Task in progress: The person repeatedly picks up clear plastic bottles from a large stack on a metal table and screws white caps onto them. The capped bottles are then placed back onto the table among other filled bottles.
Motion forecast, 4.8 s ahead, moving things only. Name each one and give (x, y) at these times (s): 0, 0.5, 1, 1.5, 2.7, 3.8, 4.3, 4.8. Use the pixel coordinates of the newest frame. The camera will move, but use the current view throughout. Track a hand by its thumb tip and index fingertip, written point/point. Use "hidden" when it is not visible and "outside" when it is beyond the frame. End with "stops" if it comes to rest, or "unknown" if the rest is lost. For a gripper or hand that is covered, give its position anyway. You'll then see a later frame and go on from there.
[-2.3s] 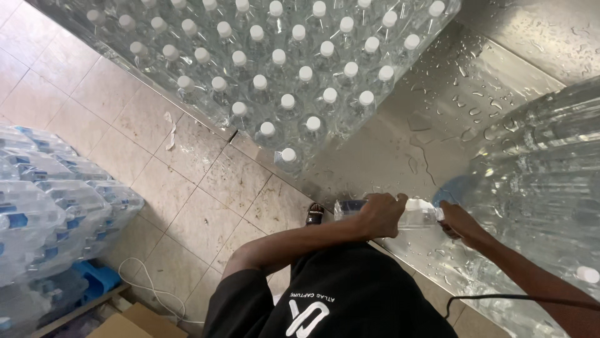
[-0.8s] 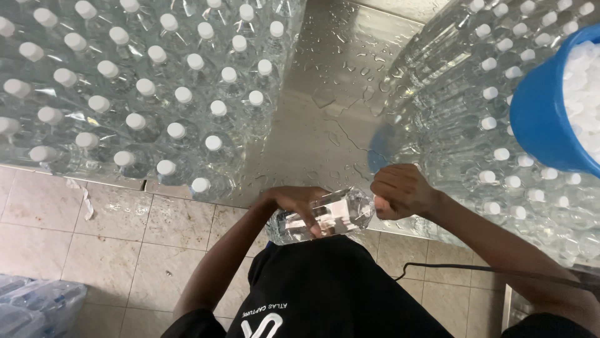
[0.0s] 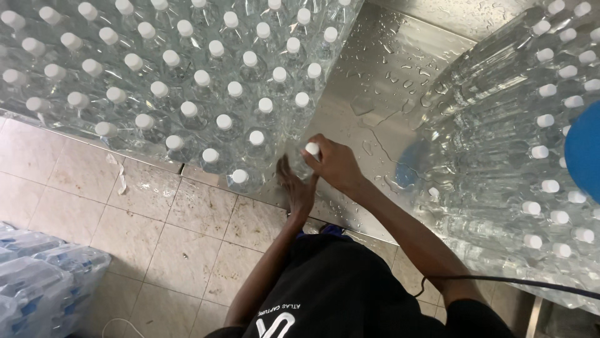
clear water bottle with white cap: (302, 163) (286, 139) stops
clear water bottle with white cap: hidden hidden (446, 218) (466, 209) (423, 241) (384, 265) (373, 237) (350, 212)
left hand: (321, 169)/(291, 154) (296, 164)/(284, 155) (367, 197)/(364, 182) (442, 227)/(435, 196) (423, 269)/(433, 217) (371, 272)/(404, 257) (385, 253)/(389, 215) (353, 223)/(363, 193)
right hand: (304, 151)/(312, 145) (368, 195)/(356, 182) (453, 207)/(458, 200) (484, 191)/(495, 190) (482, 229)/(495, 267) (445, 281)/(458, 258) (418, 215)/(435, 234) (399, 198)/(394, 201)

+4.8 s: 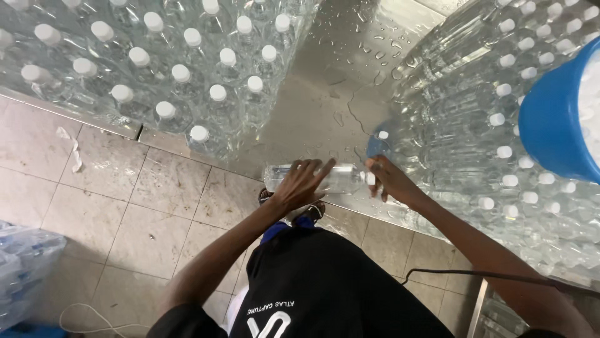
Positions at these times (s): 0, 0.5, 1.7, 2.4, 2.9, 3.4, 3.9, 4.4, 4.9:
clear water bottle with white cap: (319, 179) (279, 166) (243, 138) stops
clear water bottle with white cap: hidden hidden (460, 204) (417, 191) (345, 174) (355, 166) (392, 172) (404, 216) (391, 209)
small white bottle cap: (382, 134) (382, 134) (382, 134) (382, 134) (380, 127) outside hidden hidden hidden
left hand: (323, 193)/(333, 161) (304, 172)/(272, 147) (251, 154)/(214, 156) (406, 225)/(416, 166) (363, 177)/(346, 166) (371, 172)/(358, 154) (402, 199)/(399, 156) (408, 241)/(414, 209) (401, 224)/(408, 197)
right hand: (367, 163)/(363, 168) (293, 137)/(285, 150) (495, 204)/(506, 198) (439, 194)/(447, 185) (379, 133)/(378, 124) outside (477, 161)/(470, 141) (469, 208)/(469, 192) (454, 183)/(458, 196)

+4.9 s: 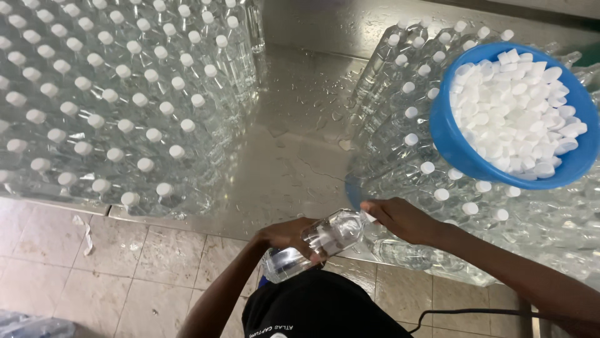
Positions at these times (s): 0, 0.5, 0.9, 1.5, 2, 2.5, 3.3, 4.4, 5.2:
clear water bottle with white cap: (317, 244) (277, 213) (268, 215) (279, 228) (300, 219) (292, 117) (271, 38) stops
clear water bottle with white cap: hidden hidden hidden hidden hidden hidden hidden (299, 151) (303, 191)
left hand: (318, 258)/(336, 231) (263, 231)/(284, 198) (246, 220)/(282, 198) (260, 225)/(292, 234) (292, 218)/(301, 187) (290, 147)/(268, 106) (275, 191)/(272, 166) (311, 172)/(298, 138) (309, 217)/(316, 182)
right hand: (368, 209)/(381, 222) (324, 185)/(345, 210) (313, 199)/(319, 188) (312, 209)/(323, 192) (340, 193)/(343, 205) (284, 86)/(292, 86) (313, 19)/(321, 19) (296, 138)/(308, 136) (303, 189)/(307, 181)

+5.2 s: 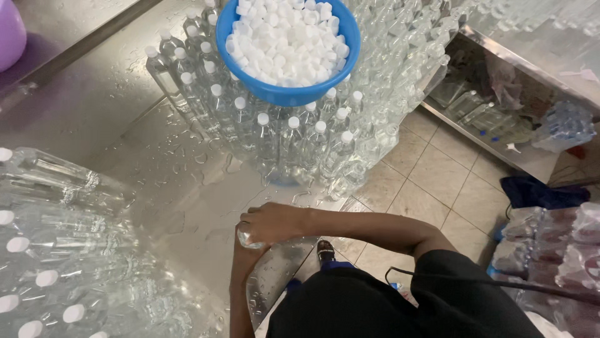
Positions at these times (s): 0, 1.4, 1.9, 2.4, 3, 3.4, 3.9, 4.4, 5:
clear water bottle with white cap: (251, 238) (254, 222) (252, 210) (256, 206) (256, 206) (253, 211) (252, 216) (252, 217) (245, 220)
clear uncapped water bottle: hidden (459, 83) (393, 172) (325, 216) (319, 217) (302, 199) (293, 190) hidden hidden
small white bottle cap: hidden hidden (417, 167) (331, 201) hidden hidden hidden (271, 210) (240, 212)
left hand: (278, 244)/(249, 219) (270, 221)/(249, 213) (271, 212)/(240, 203) (271, 214)/(243, 200) (270, 213)/(242, 199) (268, 221)/(241, 204) (266, 226)/(239, 209) (270, 228)/(240, 209) (239, 212)/(233, 198)
right hand: (249, 239)/(244, 231) (445, 86)/(457, 87) (401, 172)/(383, 131) (322, 216)/(303, 191) (319, 220)/(300, 189) (295, 210)/(306, 178) (299, 212)/(309, 196) (266, 219)/(262, 206) (239, 209)/(232, 203)

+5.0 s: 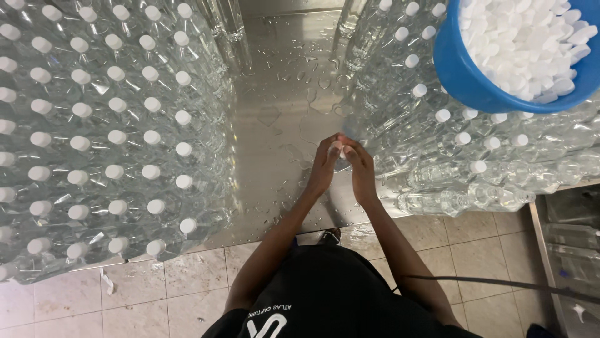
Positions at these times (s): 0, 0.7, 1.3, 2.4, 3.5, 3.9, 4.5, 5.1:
clear water bottle with white cap: (337, 158) (334, 158) (329, 186) (302, 215) (279, 115) (227, 31) (215, 23) (215, 23)
clear water bottle with white cap: hidden hidden hidden hidden hidden hidden (375, 49) (317, 104)
small white bottle cap: (339, 148) (344, 150) (352, 167) hidden (285, 77) outside outside outside
left hand: (338, 147)/(339, 133) (347, 180)/(320, 140) (330, 218)/(327, 173) (300, 223)/(330, 196) (304, 142)/(272, 115) (285, 183)/(262, 162) (300, 198)/(287, 179) (321, 148)/(287, 103)
right hand: (346, 145)/(342, 135) (341, 157)/(346, 141) (354, 168)/(357, 148) (349, 199)/(345, 171) (287, 87)/(294, 92) (224, 9)/(235, 16) (378, 9)/(393, 8) (329, 84)/(336, 68)

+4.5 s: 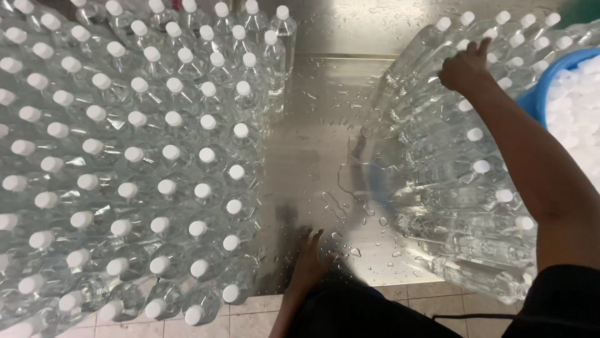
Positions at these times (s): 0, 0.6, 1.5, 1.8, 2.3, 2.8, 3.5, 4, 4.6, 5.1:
clear water bottle with white cap: (424, 105) (370, 164) (339, 241) (335, 232) (329, 233) (327, 243) (345, 265) (347, 297) (358, 258) (331, 192)
left hand: (335, 253)/(321, 229) (374, 216)/(341, 162) (352, 263)/(351, 234) (346, 244)/(342, 229) (341, 243)/(334, 229) (345, 266)/(338, 236) (350, 301)/(360, 256) (327, 325)/(355, 304) (369, 287)/(356, 246) (342, 216)/(319, 184)
right hand: (434, 69)/(448, 69) (394, 154)/(400, 137) (386, 209)/(379, 196) (399, 199)/(394, 180) (391, 204)/(382, 192) (384, 217)/(374, 197) (400, 239)/(413, 249) (410, 316)/(411, 288) (399, 228)/(422, 245) (352, 165)/(353, 164)

